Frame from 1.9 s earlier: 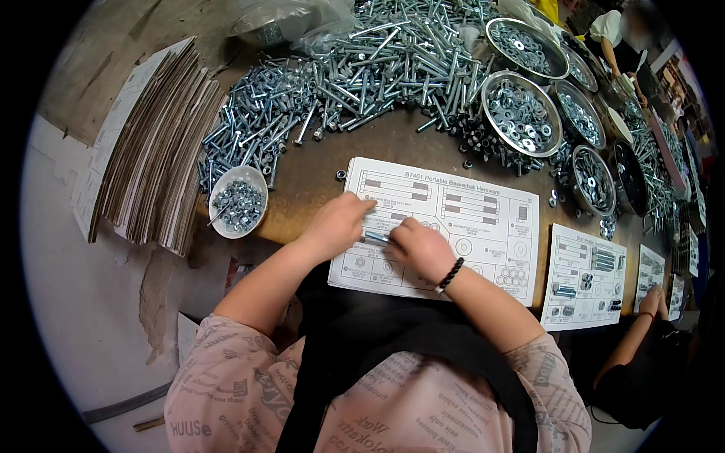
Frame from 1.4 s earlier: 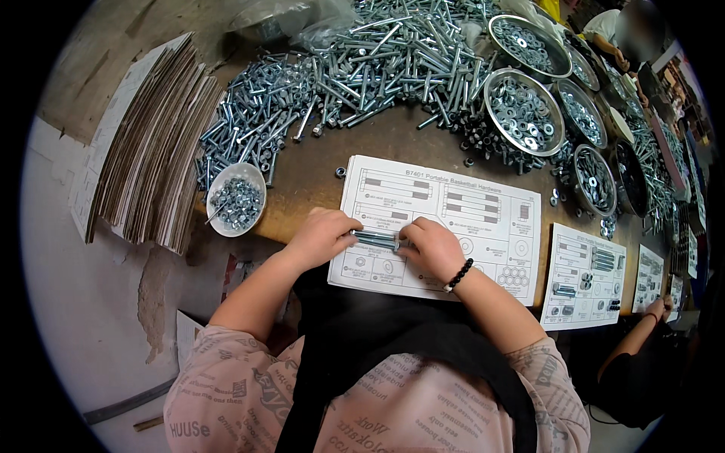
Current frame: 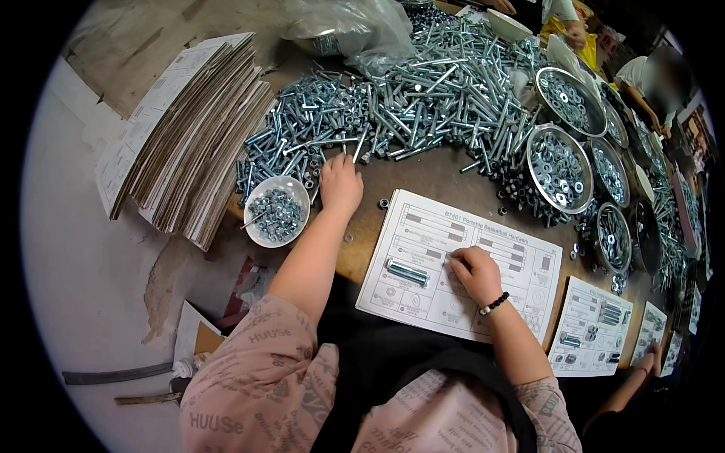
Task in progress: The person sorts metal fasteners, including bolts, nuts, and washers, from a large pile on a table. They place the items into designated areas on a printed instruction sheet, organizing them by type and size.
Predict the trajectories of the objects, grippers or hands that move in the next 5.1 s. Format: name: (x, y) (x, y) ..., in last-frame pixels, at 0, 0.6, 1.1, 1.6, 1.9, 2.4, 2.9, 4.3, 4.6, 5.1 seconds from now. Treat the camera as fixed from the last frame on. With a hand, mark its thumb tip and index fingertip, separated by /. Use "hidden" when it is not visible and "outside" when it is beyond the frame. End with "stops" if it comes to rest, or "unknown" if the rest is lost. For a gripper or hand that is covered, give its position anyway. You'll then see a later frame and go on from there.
four large silver nuts: hidden (369, 205) (360, 205) (355, 211) (357, 210) (465, 273) (457, 271) stops
left hand: (356, 175)/(349, 158) (359, 214)/(355, 190) (356, 217)/(352, 195) (352, 225)/(347, 208) (352, 221)/(348, 199) (390, 206)/(389, 193) (449, 283)/(462, 259) (493, 213)/(504, 201) (500, 220)/(509, 202) (493, 217)/(509, 203)
right hand: (453, 263)/(455, 257) (394, 218)/(395, 204) (373, 217)/(372, 206) (372, 226)/(369, 211) (375, 218)/(372, 207) (463, 280)/(463, 268) (464, 286)/(471, 265) (508, 215)/(511, 211) (506, 221)/(511, 211) (501, 219)/(502, 210)

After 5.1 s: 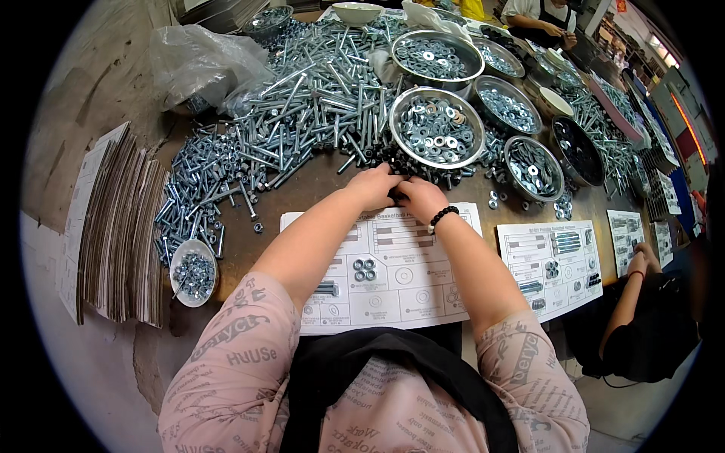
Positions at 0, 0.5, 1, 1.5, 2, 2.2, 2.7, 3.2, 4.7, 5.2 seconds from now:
bunch of black lock nuts: (399, 194) (452, 238) (470, 291) (462, 296) stops
bunch of black lock nuts: hidden (397, 189) (448, 284) (452, 296) stops
bunch of black lock nuts: hidden hidden hidden hidden hidden hidden hidden (415, 192) (461, 270) (471, 285)
bunch of black lock nuts: hidden hidden hidden hidden hidden hidden hidden (405, 196) (442, 257) (457, 283)
left hand: (392, 202)/(404, 182) (397, 195)/(395, 186) (444, 287)/(448, 278) (439, 277)/(451, 271) (383, 185)/(387, 163) (392, 192)/(398, 175) (393, 201)/(395, 183) (403, 201)/(405, 190) (437, 262)/(438, 251) (447, 282)/(460, 277)
right hand: (403, 200)/(400, 191) (451, 245)/(450, 236) (471, 300)/(471, 288) (475, 286)/(477, 274) (445, 188)/(447, 167) (428, 190)/(429, 167) (415, 202)/(415, 186) (419, 195)/(417, 187) (462, 277)/(460, 266) (480, 288)/(475, 275)

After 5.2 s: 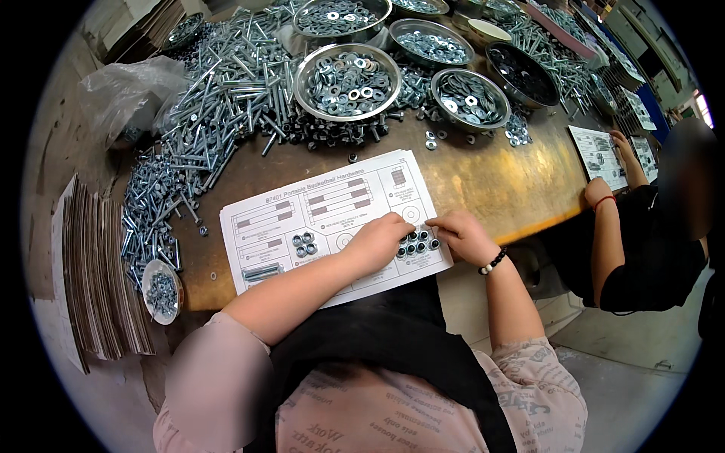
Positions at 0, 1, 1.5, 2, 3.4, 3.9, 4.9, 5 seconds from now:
large flat washer: hidden hidden hidden (485, 100) (410, 216) stops
short silver bolt: hidden hidden hidden hidden hidden (398, 121) (387, 185) (387, 186)
left hand: (398, 238)/(412, 230) (407, 264)/(417, 236) (371, 266)/(375, 239) (348, 272)/(353, 248) (348, 277)/(351, 258) (339, 275)/(341, 256) (379, 199)/(380, 169) (381, 197)/(382, 170)
right hand: (437, 237)/(428, 224) (436, 253)/(425, 232) (494, 119)/(493, 116) (481, 106)/(488, 101) (417, 153)/(417, 141) (403, 122)/(406, 114) (388, 146)/(386, 140) (389, 144)/(386, 139)

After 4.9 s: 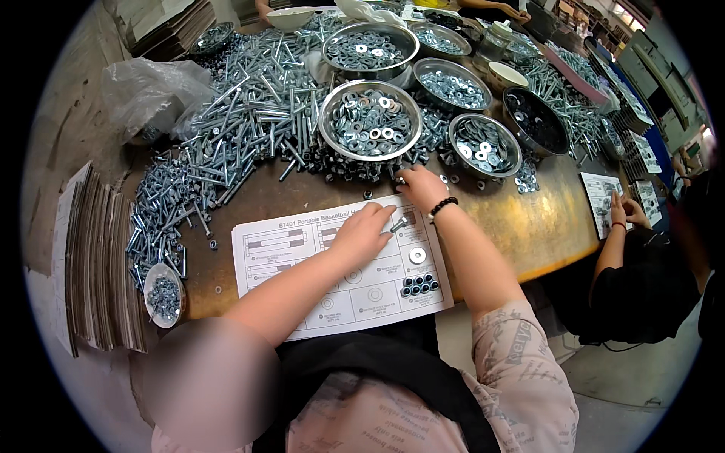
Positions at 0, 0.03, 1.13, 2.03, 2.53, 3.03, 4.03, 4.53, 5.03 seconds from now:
short silver bolt: (401, 181) (401, 181) (414, 216) hidden hidden hidden (416, 217) stops
bunch of long silver bolts: hidden hidden hidden hidden (258, 106) (235, 123) (237, 165) (242, 187) (226, 209)
left hand: (389, 237)/(392, 208) (391, 235)/(394, 209) (409, 228)/(410, 205) (263, 124)/(271, 100) (270, 118)/(269, 118) (231, 133)/(229, 128) (246, 161)/(246, 159) (247, 184)/(253, 173) (236, 215)/(238, 194)
right hand: (402, 185)/(400, 179) (403, 184)/(401, 178) (415, 209)/(416, 205) (391, 213)/(391, 205) (395, 223)/(394, 216) (382, 226)/(379, 219) (305, 211)/(306, 202) (292, 181)/(286, 170) (284, 175)/(283, 174)

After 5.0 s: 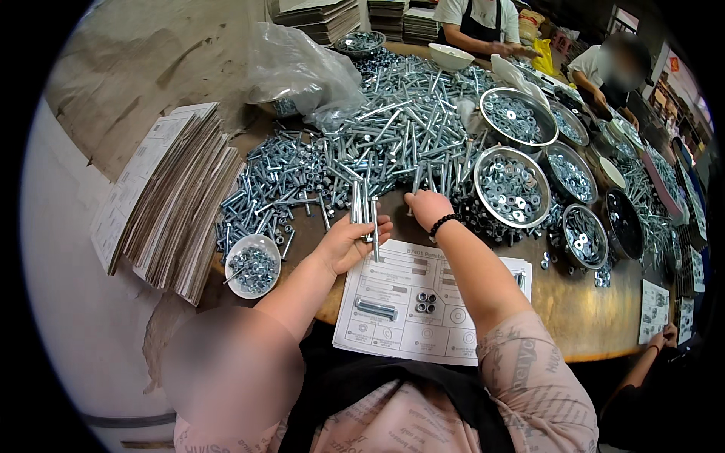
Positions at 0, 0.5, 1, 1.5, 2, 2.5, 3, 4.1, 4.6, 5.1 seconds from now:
bunch of long silver bolts: (362, 215) (447, 259) (467, 281) (463, 279) (463, 281) (471, 274) (470, 281) stops
long silver bolt: (415, 187) (505, 249) (513, 264) (468, 267) (469, 260) (471, 266) (473, 269) (467, 268) stops
left hand: (373, 225)/(377, 206) (427, 258)/(441, 248) (441, 287)/(455, 272) (439, 289)/(449, 261) (437, 287)/(447, 264) (445, 272)/(453, 257) (449, 291)/(456, 262) (357, 252)/(356, 239) (252, 250)/(245, 229) (254, 270)/(252, 265)
right hand: (417, 204)/(415, 203) (506, 236)/(507, 235) (515, 258)/(516, 256) (482, 279)/(482, 277) (489, 263)/(494, 259) (462, 293)/(460, 284) (508, 258)/(498, 251) (521, 259)/(508, 250) (522, 272)/(520, 259) (516, 274)/(513, 263)

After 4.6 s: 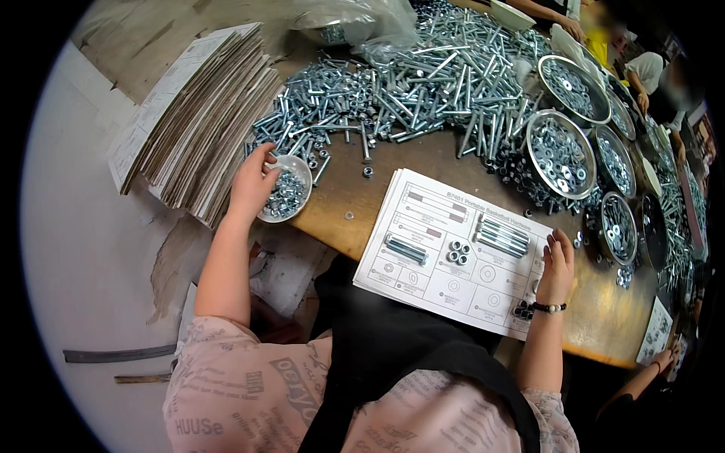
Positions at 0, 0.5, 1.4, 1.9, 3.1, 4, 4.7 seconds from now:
small silver nut: hidden (283, 186) (383, 267) stops
few flat washers: hidden hidden hidden hidden (560, 166) (558, 150) (529, 237)
left hand: (280, 172)/(277, 150) (280, 195)/(278, 189) (382, 274)/(387, 260) (378, 213)/(379, 206) stops

